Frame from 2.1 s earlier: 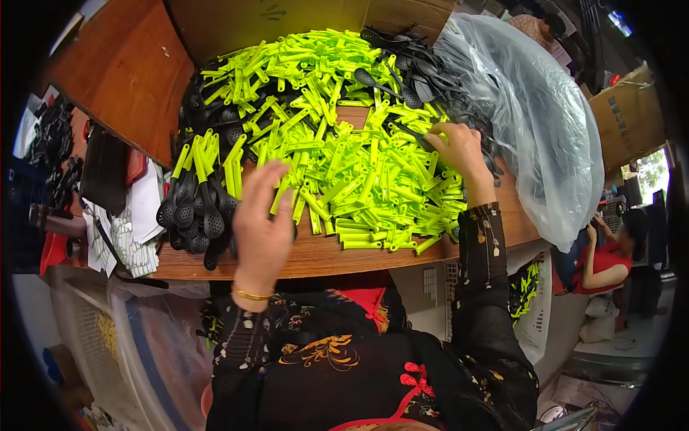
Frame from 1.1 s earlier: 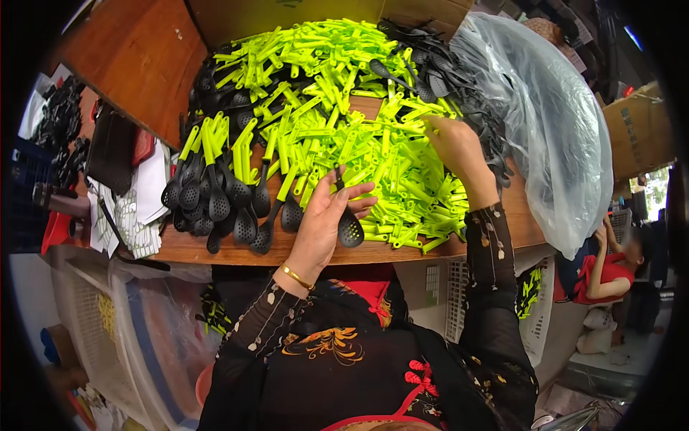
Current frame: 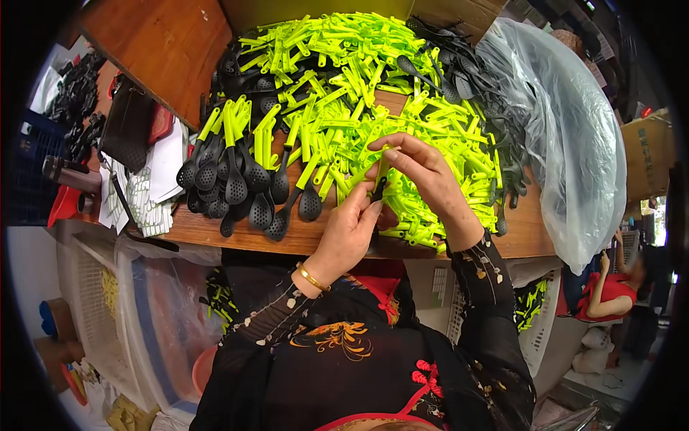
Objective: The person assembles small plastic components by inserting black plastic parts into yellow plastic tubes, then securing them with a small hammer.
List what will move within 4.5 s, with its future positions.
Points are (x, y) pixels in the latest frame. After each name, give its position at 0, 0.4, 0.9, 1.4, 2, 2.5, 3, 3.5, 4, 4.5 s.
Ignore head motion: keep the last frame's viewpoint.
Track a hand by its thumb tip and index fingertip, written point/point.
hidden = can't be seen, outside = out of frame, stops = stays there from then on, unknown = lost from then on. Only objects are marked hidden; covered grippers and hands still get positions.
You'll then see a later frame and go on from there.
black perforated spoon head: (375, 210) (366, 228) (363, 221) (356, 218) (364, 217) (352, 220) (326, 201) (299, 181) (281, 160) (263, 139)
yellow plastic handle half: (383, 164) (371, 155) (368, 150) (349, 146) (359, 158) (355, 156) (362, 157) (285, 108) (219, 113) (219, 113)
yellow plastic handle half: hidden hidden hidden (384, 95) (360, 149) (357, 151) (363, 153) (285, 106) (219, 112) (219, 112)
left hand: (380, 202)/(385, 188) (373, 192)/(381, 186) (370, 186)/(380, 180) (357, 181)/(365, 175) (364, 178)/(374, 166) (358, 174)/(370, 171) (358, 176)/(368, 171) (287, 139)/(293, 131) (288, 126)/(276, 94) (332, 161)/(342, 148)
right hand: (389, 151)/(371, 147) (376, 159)/(361, 132) (378, 120)/(370, 115) (397, 100)/(395, 97) (363, 155)/(348, 123) (357, 162)/(345, 133) (361, 152)/(355, 149) (402, 98)/(399, 84) (449, 94)/(452, 85) (435, 106)/(436, 100)

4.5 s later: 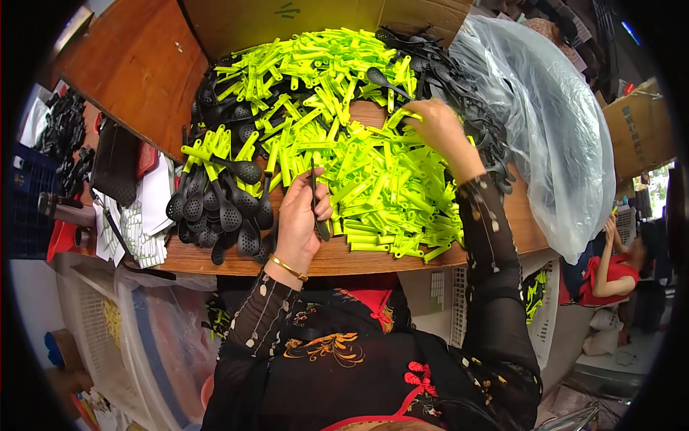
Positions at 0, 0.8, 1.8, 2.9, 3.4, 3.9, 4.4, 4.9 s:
black perforated spoon head: (321, 221) (347, 218) (335, 210) (336, 242) (333, 249) (343, 246) (356, 267) (349, 234)
yellow plastic handle half: (410, 115) (360, 152) (364, 192) (368, 178) (369, 185) (370, 179) (389, 218) (347, 166)
left hand: (311, 184)/(320, 171) (347, 187)/(348, 174) (325, 165)/(338, 152) (345, 185)/(380, 182) (348, 182)/(384, 193) (361, 193)/(384, 198) (370, 233)/(390, 243) (350, 190)/(362, 192)
right hand: (409, 116)/(409, 110) (368, 153)/(355, 146) (378, 189)/(368, 184) (380, 161)/(368, 159) (384, 170)/(369, 166) (390, 169)/(362, 164) (387, 238)/(378, 233) (386, 113)/(384, 100)

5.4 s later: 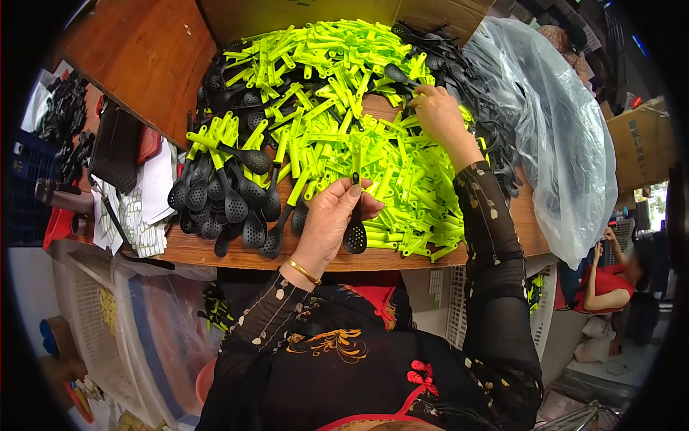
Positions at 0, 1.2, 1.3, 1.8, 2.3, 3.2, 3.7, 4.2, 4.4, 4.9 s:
black perforated spoon head: (355, 230) (358, 221) (356, 219) (362, 232) (357, 237) hidden hidden (352, 230) (355, 230) (249, 210)
yellow plastic handle half: (356, 158) (349, 152) (345, 150) (367, 177) (367, 182) (371, 167) (379, 179) (368, 167) (374, 164) (389, 187)
yellow plastic handle half: hidden (401, 125) (386, 135) (369, 178) (369, 181) (374, 164) (381, 177) (369, 164) (375, 162) (390, 185)
left hand: (355, 185)/(368, 184) (354, 182)/(363, 172) (351, 180)/(360, 170) (369, 193)/(378, 180) (372, 194)/(378, 184) (370, 192)/(374, 188) (370, 195)/(374, 190) (364, 194)/(376, 184) (367, 197)/(375, 172) (382, 218)/(380, 199)
right hand: (419, 107)/(416, 104) (401, 111)/(396, 103) (391, 128)/(383, 119) (378, 172)/(374, 165) (379, 177)/(374, 170) (374, 168)/(364, 133) (376, 178)/(371, 172) (373, 164)/(360, 155) (362, 188)/(355, 172) (372, 205)/(364, 187)

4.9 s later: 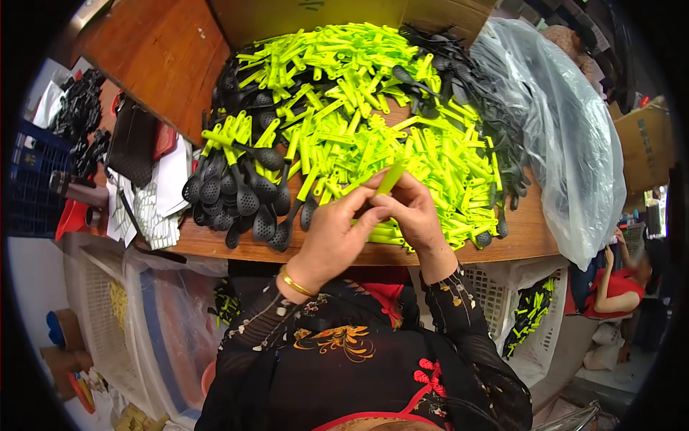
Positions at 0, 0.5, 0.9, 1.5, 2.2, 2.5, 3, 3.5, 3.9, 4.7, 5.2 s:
black perforated spoon head: (258, 204) (190, 191) stops
yellow plastic handle half: (390, 180) (284, 152) (214, 138) hidden hidden hidden hidden hidden hidden hidden hidden
yellow plastic handle half: (391, 178) (284, 150) (214, 137) hidden hidden hidden hidden hidden hidden hidden hidden
black slotted spatula head: hidden hidden hidden (458, 95) (411, 133) (410, 136) (414, 146) (397, 166) (395, 163) (386, 165) (382, 181)
yellow plastic handle half: hidden hidden hidden (358, 160) (378, 174) (375, 170) (337, 162) (335, 158) (329, 154) (331, 141) (329, 144)
left hand: (385, 212)/(383, 194) (226, 142)/(214, 130) (359, 178)/(358, 146) (363, 171)/(370, 168) (363, 162)/(381, 165) (376, 175)/(385, 168) (354, 168)/(362, 162) (345, 162)/(360, 152) (338, 158)/(350, 152) (334, 154)/(338, 139) (337, 144)/(347, 138)
right hand: (376, 199)/(368, 182) (467, 122)/(468, 109) (452, 129)/(450, 123) (463, 98)/(464, 82) (416, 143)/(412, 120) (414, 143)/(417, 122) (418, 149)/(414, 139) (401, 167)/(400, 163) (403, 164)/(397, 160) (392, 167)/(389, 151) (380, 179)/(387, 165)

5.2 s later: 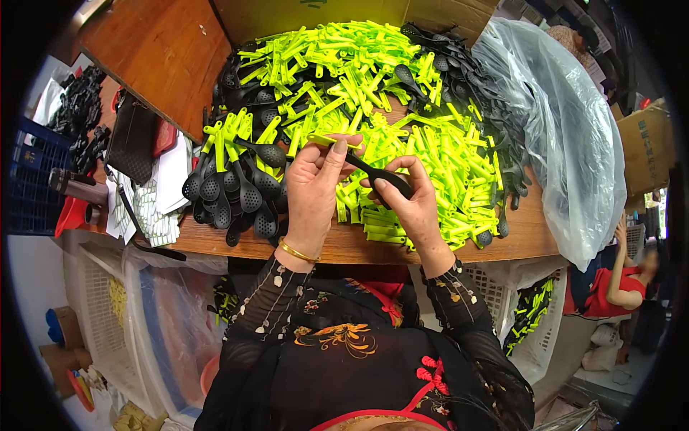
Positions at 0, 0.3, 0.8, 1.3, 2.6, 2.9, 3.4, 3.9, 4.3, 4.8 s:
black slotted spatula head: (384, 180) (375, 187) (379, 194) (375, 199) (384, 218) (373, 220) (371, 220) (376, 222) (375, 228) (374, 233)
yellow plastic handle half: (332, 142) (329, 144) (336, 151) (333, 152) (357, 156) (342, 158) (351, 158) (359, 157) (371, 161) (373, 172)
yellow plastic handle half: hidden hidden hidden hidden hidden hidden (416, 117) (385, 144) (388, 176) (380, 184)
left hand: (340, 142)/(350, 137) (336, 142)/(350, 138) (333, 140)/(351, 144) (333, 142)/(353, 144) (365, 168)/(378, 164) (346, 169)/(361, 166) (356, 168)/(365, 159) (367, 175)/(373, 158) (378, 188)/(386, 166) (382, 199)/(390, 170)
right hand: (382, 178)/(389, 164) (370, 186)/(372, 178) (372, 183)/(376, 180) (368, 187)/(371, 186) (367, 178)/(372, 153) (372, 182)/(363, 152) (425, 121)/(425, 117) (394, 158)/(386, 143) (398, 175)/(393, 166) (387, 178)/(380, 162)

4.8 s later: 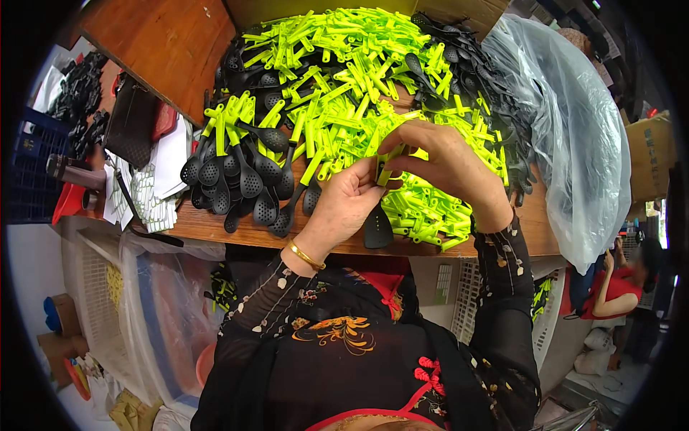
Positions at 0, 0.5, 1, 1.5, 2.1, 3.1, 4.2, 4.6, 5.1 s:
black slotted spatula head: (377, 223) (371, 229) (374, 223) (360, 217) (289, 194) hidden hidden hidden hidden
yellow plastic handle half: (379, 159) (380, 156) (381, 152) (373, 154) (293, 106) hidden hidden hidden hidden
yellow plastic handle half: (386, 172) (384, 165) (383, 148) (375, 152) (294, 103) hidden hidden hidden hidden
black perforated spoon head: hidden hidden hidden hidden hidden hidden (505, 196) (449, 213) (402, 220)
left hand: (387, 188)/(396, 158) (387, 182)/(393, 169) (383, 177)/(391, 165) (371, 174)/(379, 164) (298, 127)/(299, 119) (409, 233)/(416, 215) (430, 236)/(438, 222) (440, 218)/(442, 193) (407, 186)/(410, 174)
right hand: (394, 166)/(387, 150) (388, 173)/(386, 158) (384, 159)/(384, 121) (377, 151)/(365, 147) (407, 163)/(407, 122) (476, 183)/(480, 166) (499, 202)/(506, 199) (451, 200)/(456, 203) (446, 187)/(445, 160)

